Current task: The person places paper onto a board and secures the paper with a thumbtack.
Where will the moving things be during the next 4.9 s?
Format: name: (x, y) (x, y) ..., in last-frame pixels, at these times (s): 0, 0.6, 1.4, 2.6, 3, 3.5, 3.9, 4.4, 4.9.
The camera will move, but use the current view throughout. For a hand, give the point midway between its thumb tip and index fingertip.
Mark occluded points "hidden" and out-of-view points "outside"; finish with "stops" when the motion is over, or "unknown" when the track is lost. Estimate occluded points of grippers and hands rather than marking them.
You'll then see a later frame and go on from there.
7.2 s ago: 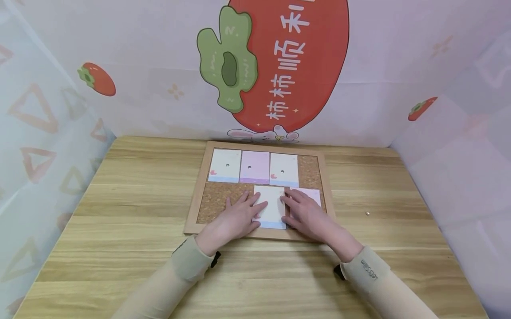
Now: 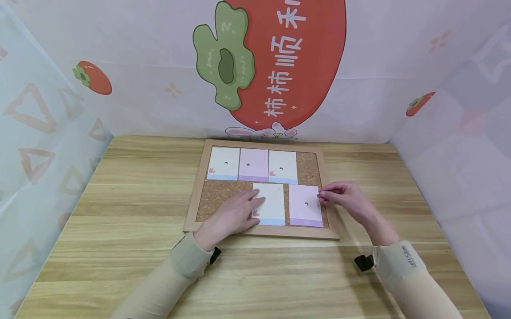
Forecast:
small metal thumbtack: (319, 193) (301, 195) (284, 193) (266, 192) stops
right hand: (317, 194) (298, 197) (281, 194) (262, 193) stops

